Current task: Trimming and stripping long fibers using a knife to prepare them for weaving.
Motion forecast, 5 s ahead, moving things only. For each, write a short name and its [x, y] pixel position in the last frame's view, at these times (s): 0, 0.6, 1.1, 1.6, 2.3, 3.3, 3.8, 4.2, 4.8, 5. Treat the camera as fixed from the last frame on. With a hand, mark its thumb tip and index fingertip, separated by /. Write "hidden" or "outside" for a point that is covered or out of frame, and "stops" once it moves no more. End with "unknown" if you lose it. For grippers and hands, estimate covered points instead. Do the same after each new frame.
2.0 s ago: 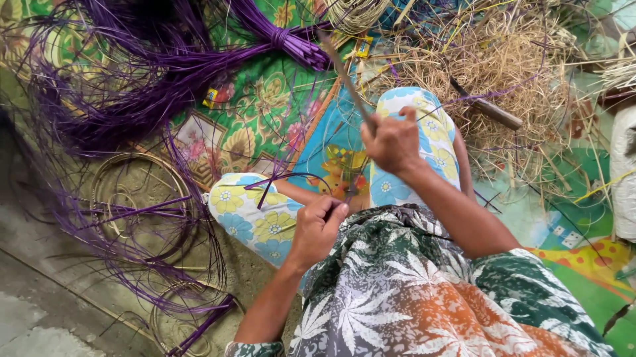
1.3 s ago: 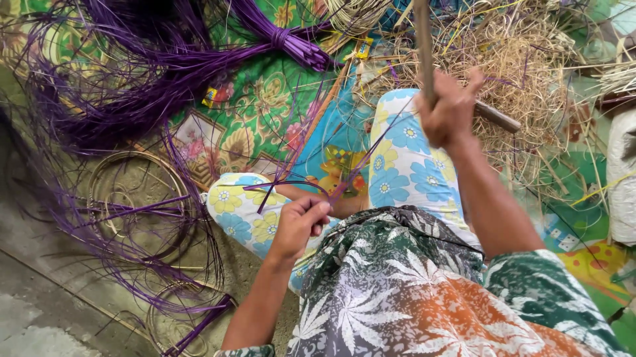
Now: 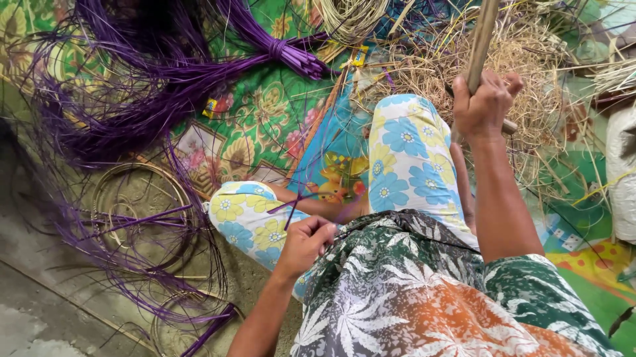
long wooden-looking stripping knife: [478, 58] [318, 155] [409, 62] [463, 77] [354, 119] [329, 128] [366, 83] [440, 53] [371, 113] [334, 137]
thin purple fiber strands: [352, 210] [343, 197] [373, 197] [347, 145] [366, 177] [353, 184] [367, 181] [376, 177] [350, 183] [340, 192]
left hand: [331, 228]/[335, 232] [347, 202]/[346, 216] [345, 248]/[343, 253] [288, 194]/[285, 192] [367, 179]/[371, 177] [357, 181]/[360, 186] [358, 196]/[357, 205] [346, 209]/[347, 211] [352, 189]/[352, 189] [347, 190]/[349, 193]
right hand: [458, 75]/[454, 89] [336, 181]/[351, 186] [414, 98]/[415, 115] [449, 98]/[452, 106] [365, 159]/[376, 160] [345, 158]/[357, 159] [374, 122]/[389, 128] [438, 78]/[441, 92] [360, 164]/[357, 175] [339, 180]/[344, 190]

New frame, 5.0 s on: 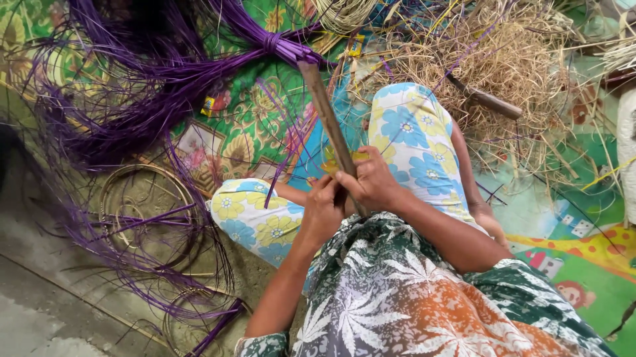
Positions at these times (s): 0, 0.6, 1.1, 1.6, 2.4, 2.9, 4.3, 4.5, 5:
long wooden-looking stripping knife: [331, 131] [364, 72] [445, 50] [430, 61] [414, 72] [481, 55] [447, 46] [344, 80] [317, 118]
thin purple fiber strands: [340, 186] [366, 179] [376, 180] [362, 168] [360, 185] [351, 172] [325, 139] [323, 146] [342, 173]
left hand: [346, 185]/[349, 187] [354, 199]/[354, 208] [340, 217]/[340, 226] [322, 201]/[326, 206] [342, 203]/[344, 208] [322, 207]/[323, 212] [227, 180]/[215, 180] [278, 149]/[266, 124] [343, 189]/[344, 189]
right hand: [338, 175]/[344, 185] [374, 119]/[385, 124] [437, 86]/[448, 81] [416, 105]/[412, 98] [394, 109]/[400, 113] [447, 92]/[453, 90] [428, 84]/[433, 87] [354, 127]/[362, 132] [336, 157]/[345, 152]

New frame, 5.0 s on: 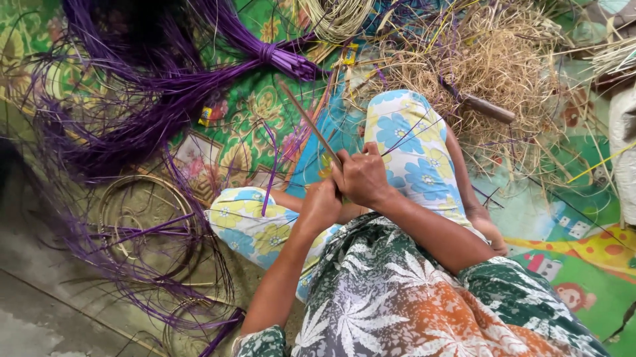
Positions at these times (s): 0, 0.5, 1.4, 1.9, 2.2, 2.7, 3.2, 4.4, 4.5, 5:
long wooden-looking stripping knife: [312, 127] [345, 91] [332, 121] [307, 151] [344, 101] [428, 60] [329, 163] [462, 52] [434, 72] [311, 132]
thin purple fiber strands: [338, 180] [358, 176] [351, 200] [343, 199] [361, 192] [381, 188] [350, 206] [361, 204] [362, 180] [344, 200]
left hand: [339, 196]/[340, 196] [354, 193]/[353, 203] [348, 208]/[348, 219] [344, 201]/[349, 208] [352, 212]/[354, 224] [343, 231]/[347, 244] [346, 202]/[346, 212] [339, 222]/[342, 231] [340, 211]/[343, 219] [348, 201]/[348, 210]
right hand: [331, 164]/[340, 160] [357, 132]/[370, 137] [359, 162]/[358, 171] [331, 185]/[344, 183] [365, 142]/[377, 143] [428, 103]/[442, 97] [351, 186]/[350, 184] [442, 75]/[440, 82] [415, 94]/[408, 101] [338, 171]/[346, 166]

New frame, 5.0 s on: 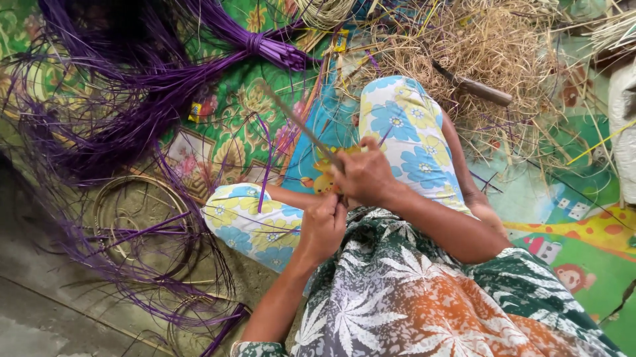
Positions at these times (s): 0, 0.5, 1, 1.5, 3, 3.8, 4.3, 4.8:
long wooden-looking stripping knife: [303, 129] [428, 47] [362, 74] [346, 94] [358, 81] [440, 46] [490, 36] [373, 98]
thin purple fiber strands: [340, 196] [369, 183] [349, 162] [370, 155] [381, 167] [386, 177] [385, 190] [350, 181]
left hand: [344, 198]/[344, 207] [326, 241]/[327, 253] [307, 157]/[307, 143] [374, 157]/[378, 167] [376, 175]/[381, 183] [350, 225]/[355, 230] [334, 241]/[338, 248] [329, 210]/[334, 214]
right hand: [333, 167]/[341, 162] [422, 85]/[430, 83] [376, 122]/[386, 116] [369, 130]/[380, 130] [379, 121]/[390, 125] [442, 68]/[446, 79] [488, 57]/[492, 66] [380, 149]/[373, 143]

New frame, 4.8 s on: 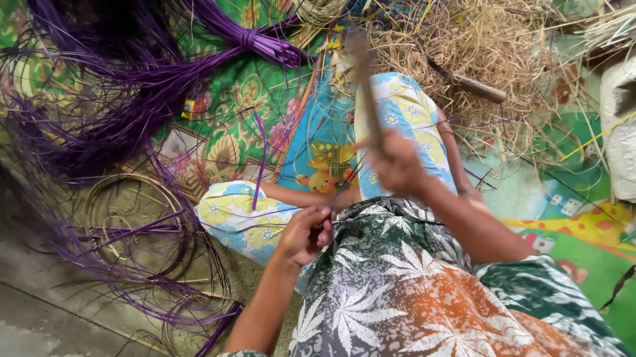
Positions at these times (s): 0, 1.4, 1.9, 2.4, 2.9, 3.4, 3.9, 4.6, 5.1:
long wooden-looking stripping knife: [368, 97] [537, 24] [473, 57] [287, 152] [430, 46] [518, 47] [408, 68] [310, 155] [300, 160]
thin purple fiber strands: [346, 180] [384, 186] [351, 183] [330, 201] [368, 178] hidden hidden hidden hidden
small bunch of purple fiber strips: [262, 161] [262, 161] [262, 161] [262, 161] [262, 161] [262, 161] [262, 161] [289, 186] [294, 196]
left hand: [325, 210]/[330, 214] [326, 245]/[328, 250] [317, 227]/[323, 232] [336, 206]/[338, 224] [326, 231]/[332, 234] outside/[121, 343] [246, 176]/[233, 165] [302, 187]/[294, 191] [307, 195]/[302, 200]
right hand: [375, 149]/[368, 143] [519, 29]/[513, 36] [459, 65]/[457, 59] [322, 180]/[336, 179] [429, 67]/[429, 77] [502, 47]/[501, 47] [384, 101]/[389, 107] [297, 181]/[308, 187] [294, 189]/[307, 193]

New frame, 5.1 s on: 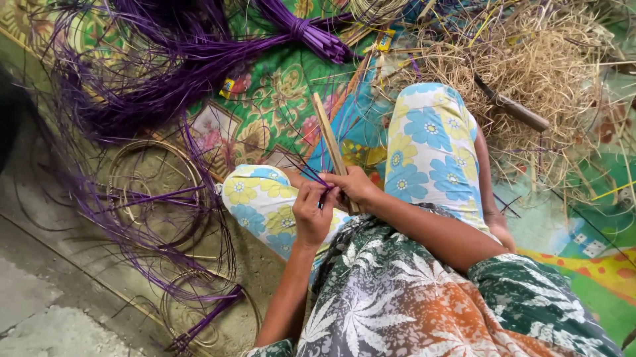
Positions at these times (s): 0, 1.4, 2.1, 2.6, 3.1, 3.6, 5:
long wooden-looking stripping knife: [333, 149] [361, 118] [373, 94] [365, 92] [357, 91] [348, 88] [334, 80]
small bunch of purple fiber strips: [326, 182] [328, 163] [337, 158] [338, 171] [333, 178] [337, 179] [355, 166]
left hand: [339, 184]/[332, 188] [324, 168]/[329, 160] [338, 171]/[341, 173] [331, 178]/[332, 185] [323, 187]/[324, 196] [325, 192]/[319, 203] [351, 182]/[347, 198]
right hand: [321, 176]/[333, 184] [340, 167]/[344, 161] [344, 149]/[358, 143] unknown

